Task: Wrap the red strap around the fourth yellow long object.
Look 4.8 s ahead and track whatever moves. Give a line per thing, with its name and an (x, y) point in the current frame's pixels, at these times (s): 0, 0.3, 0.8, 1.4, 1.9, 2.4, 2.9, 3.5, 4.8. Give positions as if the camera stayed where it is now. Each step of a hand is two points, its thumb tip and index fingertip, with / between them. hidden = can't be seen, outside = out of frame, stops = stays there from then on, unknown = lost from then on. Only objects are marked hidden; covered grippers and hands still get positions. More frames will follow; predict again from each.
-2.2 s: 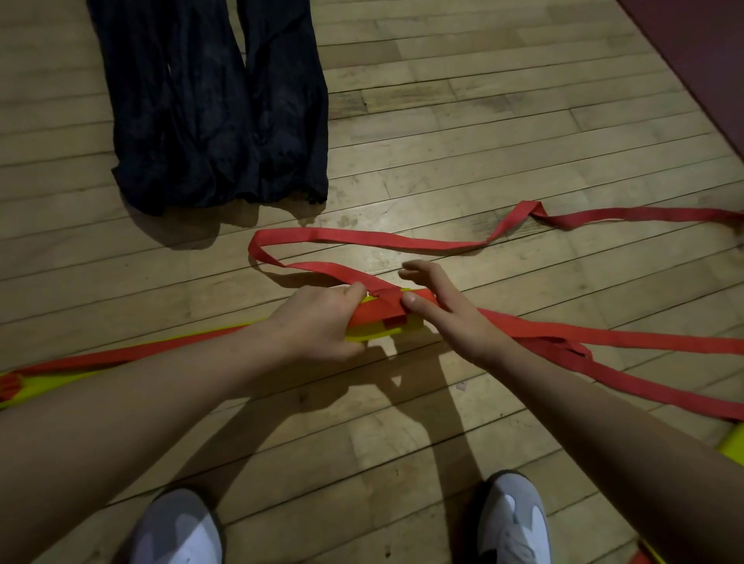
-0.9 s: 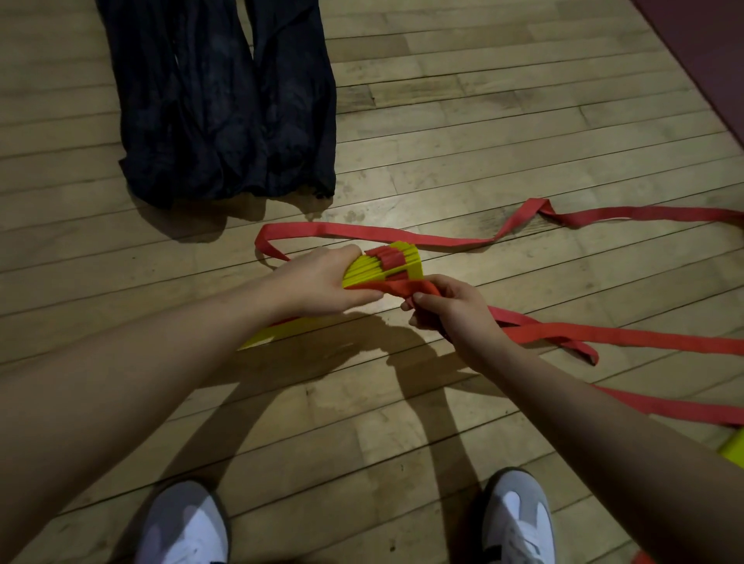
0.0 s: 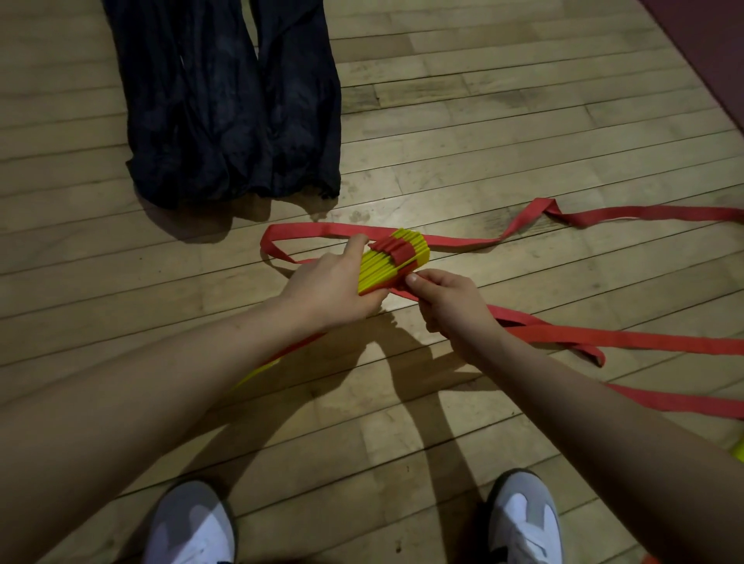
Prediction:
bundle of long yellow slats: (291, 331) (302, 332) (308, 341) (278, 334) (259, 359) (259, 359) (269, 367) (285, 385) (258, 315)
red strap: (511, 334) (507, 339) (424, 312) (388, 291) (385, 280) (373, 291) (380, 304) (397, 293) (402, 289)
left hand: (387, 287)/(367, 231) (379, 300)/(370, 265) (386, 308)/(363, 262) (352, 291)/(335, 246) (352, 296)/(333, 239) (342, 286)/(316, 233) (348, 304)/(328, 258) (378, 323)/(367, 287) (365, 285)/(356, 241)
right hand: (408, 275)/(400, 289) (408, 275)/(397, 294) (401, 275)/(400, 299) (381, 294)/(376, 304) (385, 283)/(376, 293) (376, 297)/(368, 304) (381, 311)/(376, 323) (393, 294)/(383, 303) (400, 290)/(396, 300)

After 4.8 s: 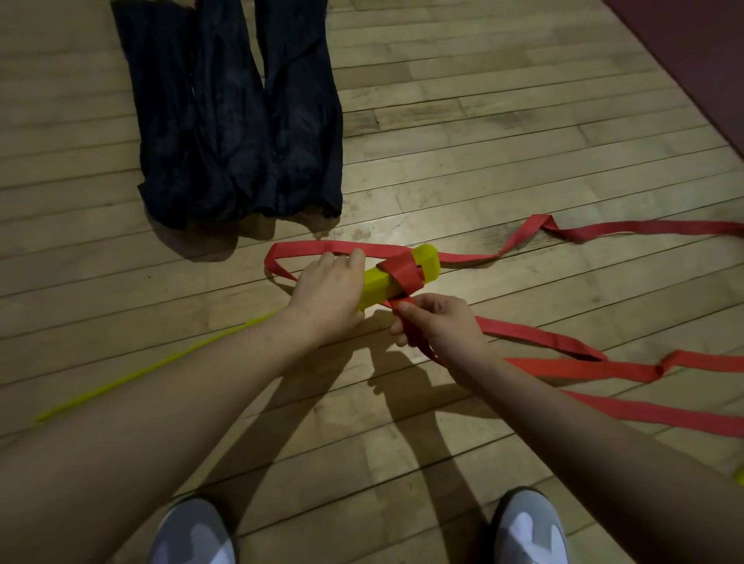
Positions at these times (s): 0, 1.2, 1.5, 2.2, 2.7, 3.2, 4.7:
bundle of long yellow slats: (262, 331) (270, 347) (266, 343) (282, 374) (283, 376) (244, 339) (276, 354)
red strap: (402, 305) (388, 323) (384, 319) (389, 334) (390, 337) (389, 323) (384, 330)
left hand: (366, 301)/(357, 258) (349, 321)/(342, 277) (339, 315)/(336, 276) (357, 345)/(339, 300) (354, 345)/(336, 317) (346, 314)/(339, 275) (356, 327)/(344, 287)
right hand: (401, 305)/(396, 315) (388, 325)/(383, 335) (386, 327)/(379, 335) (392, 336)/(388, 346) (390, 339)/(388, 350) (388, 328)/(386, 340) (387, 337)/(383, 347)

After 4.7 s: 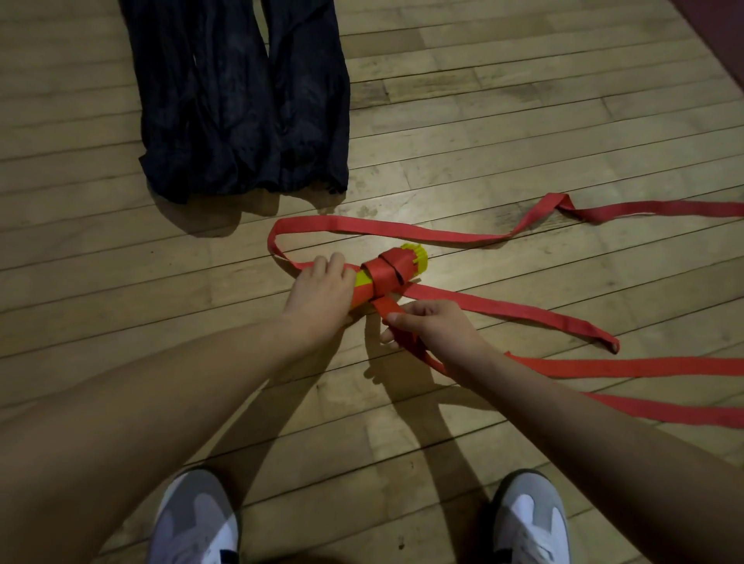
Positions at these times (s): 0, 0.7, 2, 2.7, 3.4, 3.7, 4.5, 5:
bundle of long yellow slats: (279, 331) (289, 373) (243, 322) (252, 339) (258, 348) (263, 374) (250, 355) (261, 335)
red strap: (388, 309) (393, 344) (387, 341) (395, 348) (399, 345) (402, 352) (390, 332) (381, 327)
left hand: (360, 306)/(349, 265) (355, 346)/(349, 307) (331, 312)/(343, 286) (349, 333)/(356, 298) (364, 329)/(356, 296) (353, 355)/(364, 309) (339, 363)/(337, 331) (329, 299)/(339, 245)
right hand: (391, 316)/(386, 327) (398, 352)/(394, 362) (390, 354)/(388, 369) (397, 356)/(388, 362) (399, 346)/(393, 363) (400, 357)/(396, 376) (388, 337)/(382, 350) (386, 343)/(382, 355)

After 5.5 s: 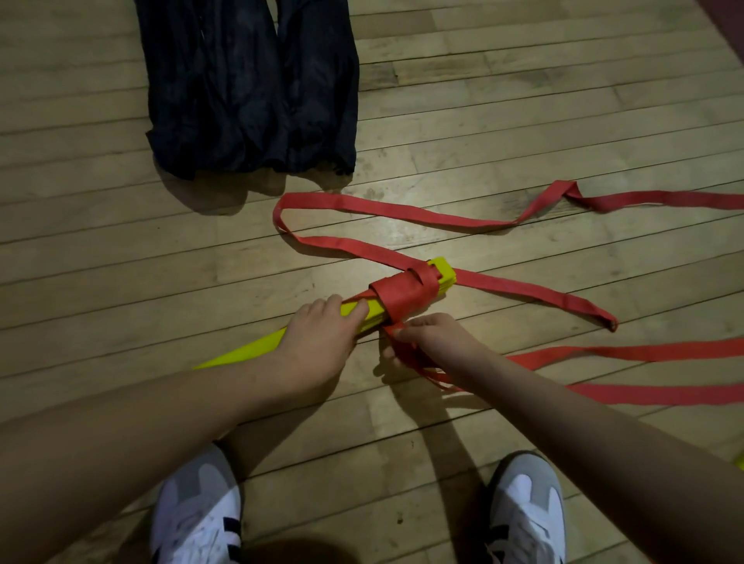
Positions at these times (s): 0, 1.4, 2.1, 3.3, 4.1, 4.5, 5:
bundle of long yellow slats: (279, 343) (280, 349) (266, 299) (272, 317) (275, 340) (269, 325) (268, 315)
red strap: (395, 329) (395, 341) (392, 306) (391, 319) (394, 333) (392, 323) (389, 324)
left hand: (352, 334)/(360, 299) (363, 335)/(366, 295) (364, 297)/(353, 249) (329, 316)/(355, 278) (354, 342)/(368, 295) (341, 309)/(366, 267) (342, 323)/(339, 282)
right hand: (396, 333)/(388, 343) (399, 343)/(397, 357) (393, 309)/(391, 320) (394, 330)/(392, 335) (396, 338)/(392, 348) (397, 330)/(398, 341) (386, 337)/(384, 345)

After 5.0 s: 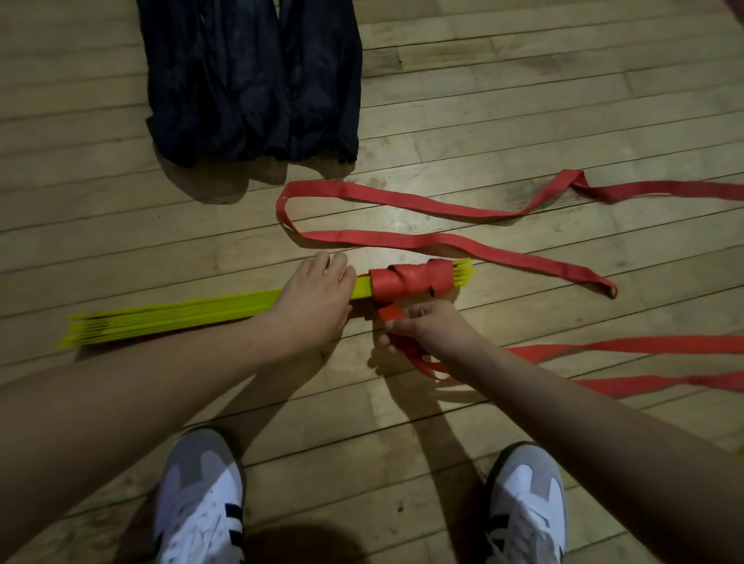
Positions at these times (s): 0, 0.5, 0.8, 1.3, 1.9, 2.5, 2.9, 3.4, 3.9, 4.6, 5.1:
bundle of long yellow slats: (270, 305) (270, 314) (276, 300) (277, 322) (278, 286) (284, 309) (296, 286) (304, 330) (321, 294) (322, 337) (320, 304)
red strap: (392, 314) (389, 327) (385, 311) (389, 318) (382, 297) (387, 316) (382, 294) (393, 325) (388, 304) (400, 333) (398, 315)
left hand: (344, 314)/(341, 272) (343, 311)/(354, 272) (339, 295)/(335, 240) (353, 318)/(343, 286) (327, 279)/(338, 247) (328, 304)/(343, 266) (328, 283)/(331, 227) (348, 319)/(351, 291) (345, 289)/(341, 230) (368, 335)/(377, 306) (359, 299)/(348, 275)
right hand: (389, 327)/(387, 335) (390, 341)/(386, 348) (386, 327)/(384, 339) (386, 328)/(379, 336) (383, 314)/(379, 323) (390, 325)/(392, 334) (382, 304)/(382, 317) (393, 332)/(390, 340) (387, 319)/(390, 330) (400, 344)/(399, 347) (399, 323)/(399, 331)

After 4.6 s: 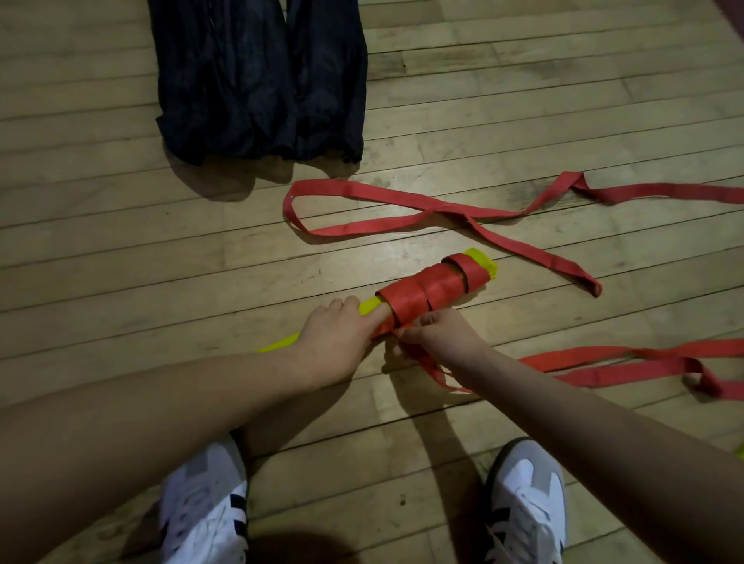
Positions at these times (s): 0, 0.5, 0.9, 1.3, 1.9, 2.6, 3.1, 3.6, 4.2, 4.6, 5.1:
bundle of long yellow slats: (325, 331) (323, 300) (308, 271) (319, 291) (295, 259) (297, 280) (304, 321) (314, 289) (333, 316) (335, 302) (326, 274)
red strap: (402, 328) (400, 310) (399, 295) (404, 308) (389, 289) (388, 299) (396, 332) (400, 302) (406, 326) (403, 318) (402, 295)
left hand: (370, 330)/(380, 302) (362, 295)/(351, 272) (348, 273)/(352, 240) (368, 306)/(361, 268) (324, 251)/(334, 228) (330, 273)/(335, 232) (347, 326)/(352, 299) (350, 288)/(355, 251) (357, 340)/(365, 301) (356, 306)/(357, 271) (347, 277)/(349, 222)
right hand: (402, 339)/(401, 341) (401, 317)/(401, 326) (401, 302)/(401, 314) (400, 316)/(395, 319) (395, 303)/(392, 313) (392, 310)/(386, 319) (395, 339)/(391, 351) (403, 309)/(401, 325) (401, 337)/(397, 348) (403, 331)/(404, 336) (400, 309)/(402, 316)

